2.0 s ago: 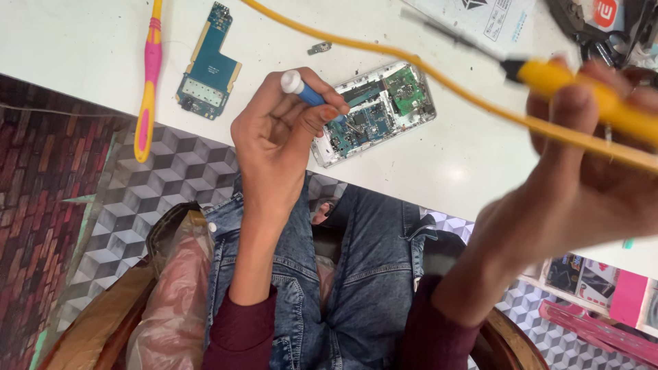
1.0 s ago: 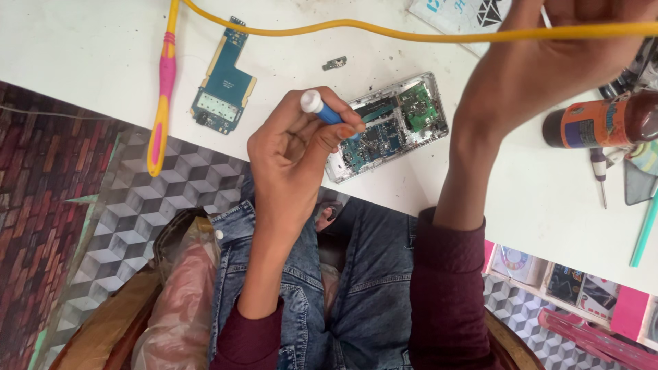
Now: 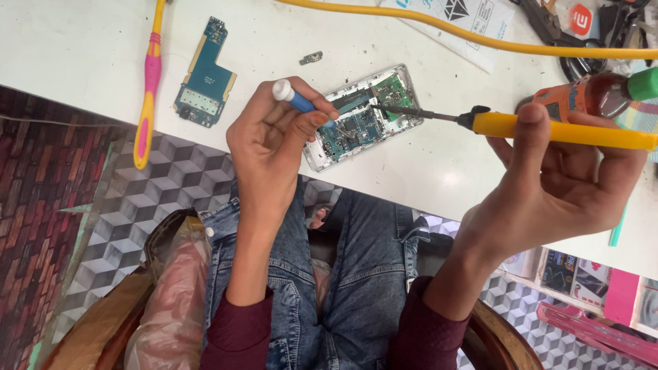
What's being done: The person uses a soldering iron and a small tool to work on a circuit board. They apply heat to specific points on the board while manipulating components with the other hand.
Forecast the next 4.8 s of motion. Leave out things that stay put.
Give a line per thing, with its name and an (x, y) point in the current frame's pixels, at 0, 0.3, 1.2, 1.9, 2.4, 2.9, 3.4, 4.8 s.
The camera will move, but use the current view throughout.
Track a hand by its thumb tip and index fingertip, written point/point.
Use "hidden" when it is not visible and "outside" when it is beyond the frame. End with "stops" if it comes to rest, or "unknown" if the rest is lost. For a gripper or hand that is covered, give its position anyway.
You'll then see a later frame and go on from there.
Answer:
yellow soldering iron: (519, 126) (518, 128) (515, 139) (475, 186) (480, 194) (493, 173) (483, 174) (477, 183)
left hand: (320, 108)/(317, 100) (318, 106)/(315, 96) (320, 106)/(315, 97) (317, 108)/(314, 95) (313, 108)/(310, 89) (319, 108)/(314, 99) (316, 109)/(311, 98) (318, 111)/(308, 80)
right hand: (542, 108)/(579, 112) (548, 112)/(596, 103) (516, 132)/(559, 132) (427, 159)/(458, 153) (450, 159)/(446, 149) (503, 154)/(487, 150) (494, 159)/(475, 157) (463, 155)/(459, 162)

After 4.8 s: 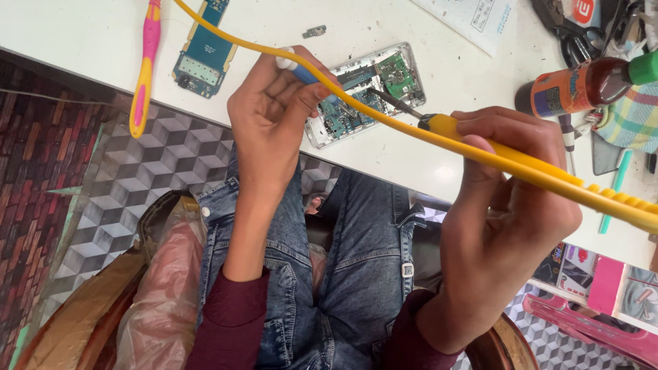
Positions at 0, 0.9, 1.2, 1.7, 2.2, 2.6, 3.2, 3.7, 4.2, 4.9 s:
yellow soldering iron: (488, 151) (518, 144) (501, 147) (501, 151) (494, 150) (508, 133) (492, 120) (490, 122) (491, 121) (561, 17)
left hand: (323, 83)/(313, 51) (325, 82)/(320, 74) (325, 82)/(320, 71) (326, 85)/(321, 75) (326, 83)/(320, 75) (324, 81)/(319, 67) (322, 78)/(319, 68) (321, 79)/(319, 73) (321, 81)/(318, 74) (325, 85)/(318, 79)
right hand: (476, 121)/(471, 130) (536, 143)/(520, 132) (513, 138)/(495, 138) (499, 129)/(506, 113) (487, 135)/(485, 124) (529, 140)/(513, 126) (519, 111)/(498, 106) (512, 120)/(502, 112) (495, 119)/(486, 110) (582, 46)/(569, 29)

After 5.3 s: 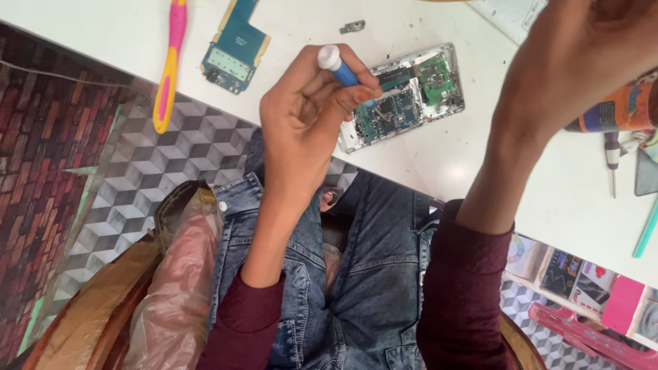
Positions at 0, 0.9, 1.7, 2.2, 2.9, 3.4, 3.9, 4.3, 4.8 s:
yellow soldering iron: (650, 25) outside (657, 7) (652, 7) (596, 146) (581, 141) (576, 140) (574, 141) (570, 144)
right hand: outside/(582, 4) outside outside outside (652, 160)/(642, 137) (629, 151)/(628, 132) (623, 158)/(632, 136) (625, 162)/(634, 140) (620, 148)/(622, 133)

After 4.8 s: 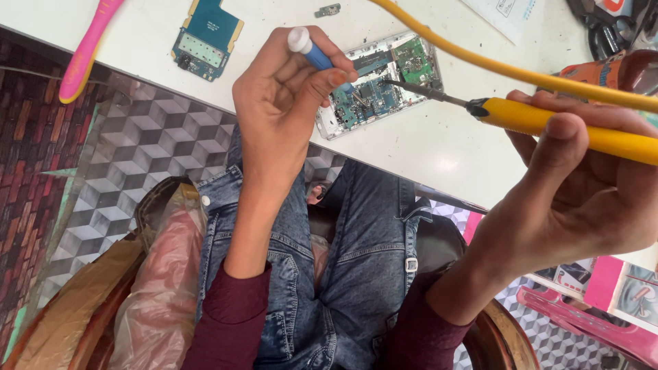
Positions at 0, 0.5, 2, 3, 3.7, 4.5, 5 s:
left hand: (341, 67)/(334, 58) (337, 67)/(334, 59) (342, 65)/(336, 62) (336, 63)/(335, 57) (337, 62)/(328, 30) (337, 60)/(331, 20) (337, 61)/(336, 32)
right hand: (581, 121)/(584, 106) (572, 128)/(574, 117) (580, 138)/(586, 117) (566, 133)/(568, 122) (579, 144)/(594, 123) (577, 139)/(581, 124) (576, 142)/(592, 124)

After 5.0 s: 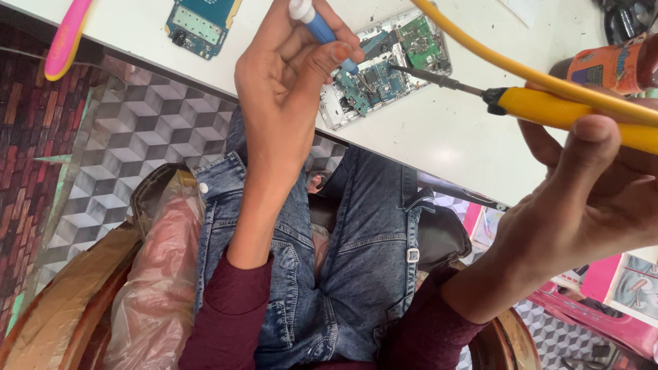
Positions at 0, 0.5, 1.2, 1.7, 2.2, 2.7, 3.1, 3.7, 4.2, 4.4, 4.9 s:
yellow soldering iron: (545, 109) (546, 108) (542, 115) (533, 113) (540, 108) (530, 87) (531, 91) (551, 80) (546, 109) (550, 105) (545, 101)
left hand: (340, 40)/(338, 8) (341, 41)/(338, 13) (344, 42)/(340, 23) (344, 41)/(339, 23) (345, 39)/(339, 28) (342, 40)/(335, 16) (342, 40)/(336, 20) (342, 40)/(333, 27) (343, 39)/(336, 21) (343, 41)/(336, 19) (343, 40)/(334, 27)
right hand: (591, 126)/(608, 108) (599, 116)/(586, 102) (591, 128)/(584, 115) (583, 120)/(584, 106) (587, 122)/(584, 109) (587, 97)/(604, 80) (588, 97)/(588, 86) (612, 89)/(600, 69) (622, 110)/(608, 89) (614, 126)/(596, 94) (604, 124)/(576, 94)

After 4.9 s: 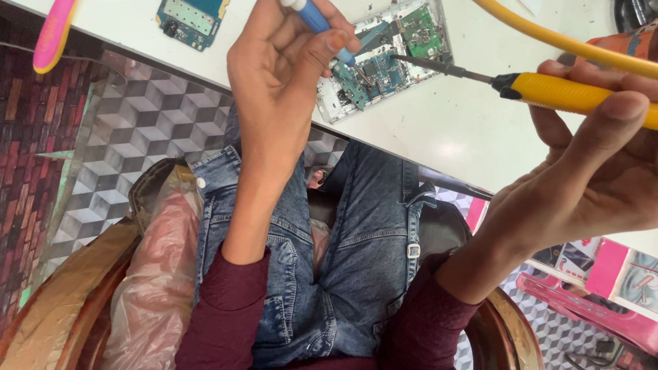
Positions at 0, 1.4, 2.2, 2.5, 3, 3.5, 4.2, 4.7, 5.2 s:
yellow soldering iron: (550, 91) (551, 85) (584, 88) (586, 91) (592, 92) (606, 96) (610, 101) (612, 98) (614, 89)
left hand: (338, 30)/(328, 16) (339, 33)/(328, 20) (342, 29)/(329, 34) (340, 32)/(329, 33) (333, 34)/(328, 19) (344, 33)/(329, 29) (342, 34)/(329, 27) (343, 31)/(326, 24) (337, 31)/(330, 21)
right hand: (613, 114)/(583, 83) (580, 99)/(589, 80) (546, 80)/(611, 81) (540, 77)/(636, 64) (541, 69)/(642, 56) (556, 68)/(628, 72) (561, 72)/(630, 84) (561, 70)/(623, 85) (567, 60)/(626, 75)

